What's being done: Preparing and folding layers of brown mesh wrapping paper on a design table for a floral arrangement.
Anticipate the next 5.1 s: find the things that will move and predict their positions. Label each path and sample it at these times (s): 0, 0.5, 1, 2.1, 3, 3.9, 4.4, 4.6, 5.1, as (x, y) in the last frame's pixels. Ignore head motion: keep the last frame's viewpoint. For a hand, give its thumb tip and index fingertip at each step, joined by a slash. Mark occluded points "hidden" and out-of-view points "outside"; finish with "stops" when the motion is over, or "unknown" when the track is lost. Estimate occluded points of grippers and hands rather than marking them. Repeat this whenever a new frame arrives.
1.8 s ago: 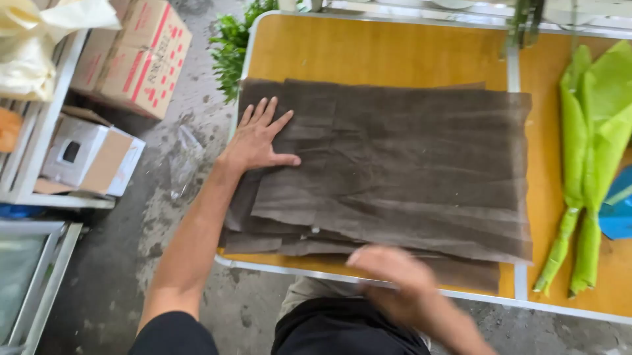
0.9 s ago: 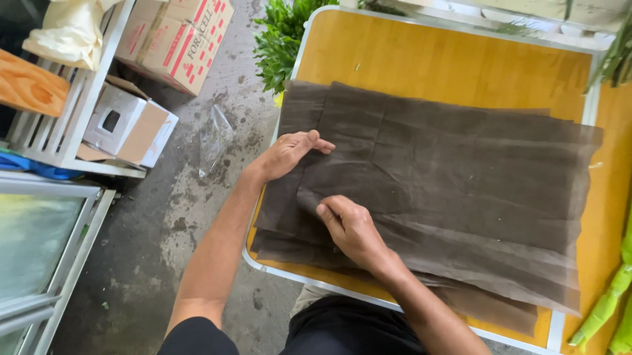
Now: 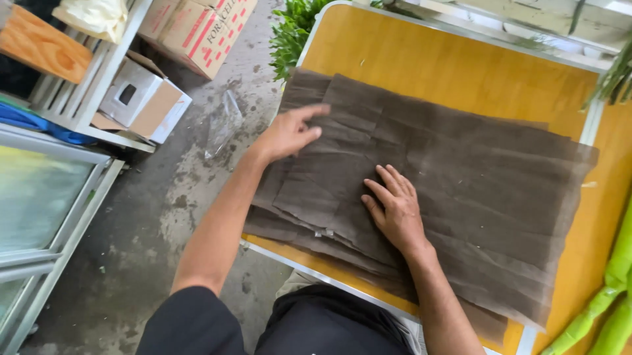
brown mesh wrapping sheet: (434, 192) (426, 191) (431, 187) (443, 181) (460, 183) stops
left hand: (322, 132)/(331, 111) (299, 157)/(308, 166) (327, 132)/(323, 126) (338, 114)/(338, 90) (339, 100)/(339, 90) (352, 89)/(342, 87) (349, 84)/(339, 86) (396, 110)/(392, 98) (407, 146)/(402, 106)
right hand: (363, 198)/(366, 181) (330, 213)/(331, 199) (393, 163)/(399, 174) (434, 157)/(434, 162) (458, 159)/(457, 165) (463, 157)/(461, 164) (462, 156)/(461, 165) (461, 157)/(462, 164) (462, 162)/(472, 157)

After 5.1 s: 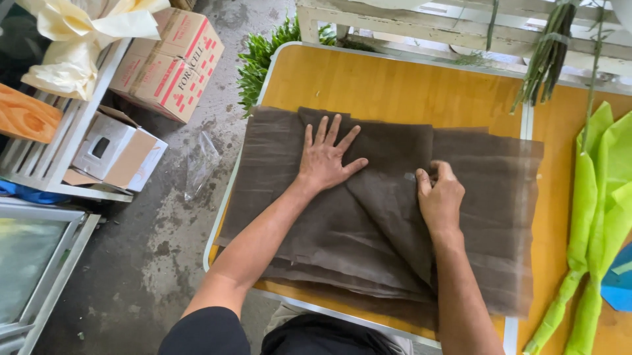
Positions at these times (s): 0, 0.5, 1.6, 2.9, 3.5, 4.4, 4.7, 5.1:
brown mesh wrapping sheet: (427, 194) (428, 197) (367, 204) (359, 212) (359, 221) (363, 220) stops
left hand: (367, 163)/(358, 127) (358, 152)/(352, 123) (294, 145)/(248, 122) (336, 183)/(325, 154) (310, 163)/(323, 149) (344, 194)/(331, 159) (342, 191)/(331, 155) (344, 193)/(330, 151)
right hand: (420, 172)/(429, 166) (372, 236)/(379, 210) (440, 182)/(456, 157) (390, 269)/(379, 268) (386, 276)/(385, 275) (449, 246)/(494, 226) (441, 239)/(457, 228) (404, 226)/(401, 203)

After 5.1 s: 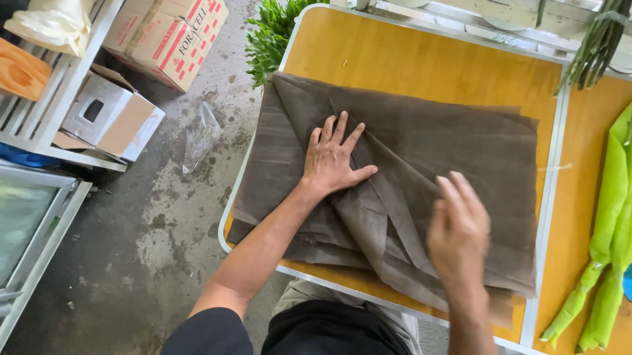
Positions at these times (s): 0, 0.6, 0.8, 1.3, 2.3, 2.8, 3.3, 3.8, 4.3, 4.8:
brown mesh wrapping sheet: (395, 195) (396, 196) (400, 195) (404, 173) (407, 170) (414, 169) (418, 171) (419, 163) (409, 174) (406, 172)
green cut flower stem: hidden hidden hidden hidden hidden hidden hidden outside (572, 215) (432, 223)
left hand: (374, 169)/(361, 124) (374, 172)/(361, 125) (375, 171)/(361, 126) (399, 170)/(414, 154) (399, 171)/(393, 127) (395, 171)/(402, 142) (398, 172)/(406, 142) (396, 170)/(406, 140) (395, 167)/(403, 138) (395, 167)/(399, 139)
right hand: (444, 204)/(445, 180) (454, 215)/(463, 194) (454, 207)/(464, 203) (439, 162)/(441, 143) (422, 165)/(431, 142) (485, 185)/(511, 169) outside outside (607, 253)/(605, 246) (461, 231)/(457, 229)

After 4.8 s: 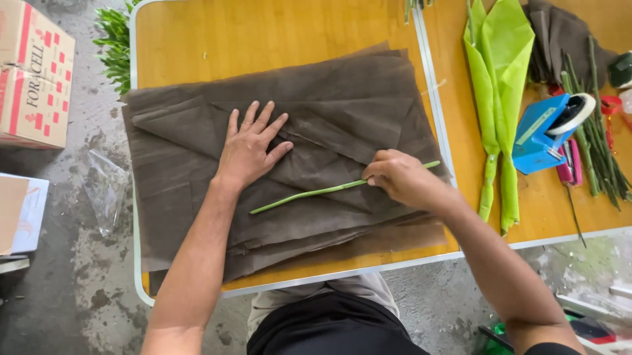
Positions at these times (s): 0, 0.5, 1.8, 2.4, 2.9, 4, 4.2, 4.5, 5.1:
green cut flower stem: (346, 185) (355, 195) (335, 208) (333, 209) (336, 210) (336, 208) (335, 206) (334, 204) (335, 200)
left hand: (293, 145)/(286, 116) (292, 146)/(286, 117) (330, 191)/(327, 158) (337, 197)/(330, 158) (333, 198)/(334, 163) (336, 206)/(334, 208) (336, 206)/(331, 207) (336, 206)/(330, 206) (335, 201)/(331, 203)
right hand: (372, 182)/(369, 181) (379, 189)/(379, 190) (350, 226)/(350, 218) (362, 213)/(358, 211) (357, 205)/(360, 207) (357, 207)/(359, 205) (357, 205)/(357, 202) (355, 191)/(354, 180) (361, 207)/(361, 196)

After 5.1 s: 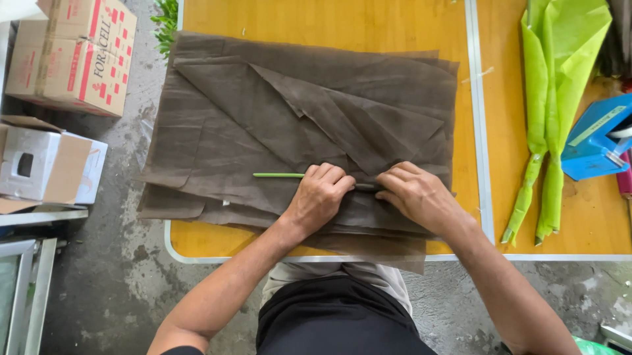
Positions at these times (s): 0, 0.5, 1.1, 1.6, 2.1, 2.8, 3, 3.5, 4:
brown mesh wrapping sheet: (333, 131) (331, 128) (319, 129) (322, 128) (323, 128) (320, 126) (318, 127) (314, 135) (317, 132)
green cut flower stem: (353, 183) (353, 181) (353, 180) (355, 177) (356, 173) (354, 168) (354, 165) stops
left hand: (353, 184)/(348, 186) (352, 182)/(350, 182) (351, 183)/(344, 178) (351, 177)/(340, 176) (347, 172)/(340, 173) (345, 167)/(340, 164) (343, 165)/(339, 164) (347, 174)/(336, 147) (345, 162)/(336, 151)
right hand: (378, 193)/(379, 181) (387, 185)/(379, 183) (378, 183)/(375, 183) (375, 180)/(377, 178) (377, 174)/(381, 172) (376, 170)/(381, 170) (378, 167)/(379, 165) (383, 166)/(381, 166) (381, 165)/(384, 160)

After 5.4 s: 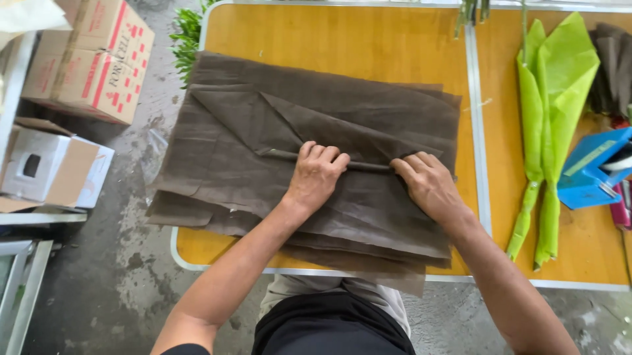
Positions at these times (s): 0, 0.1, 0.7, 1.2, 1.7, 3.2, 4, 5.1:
brown mesh wrapping sheet: (318, 143) (319, 142) (316, 139) (321, 137) (318, 137) (322, 135) stops
left hand: (344, 169)/(341, 163) (343, 164)/(340, 163) (348, 162)/(342, 160) (349, 161)/(342, 160) (360, 162)/(355, 159) (361, 157)/(361, 155) (367, 157)/(359, 159) (368, 148)/(361, 152)
right hand: (398, 168)/(393, 165) (390, 175)/(392, 170) (394, 174)/(397, 167) (400, 170)/(403, 164) (413, 154)/(421, 129) (404, 152)/(404, 151) (400, 162)/(402, 160) (406, 156)/(404, 154)

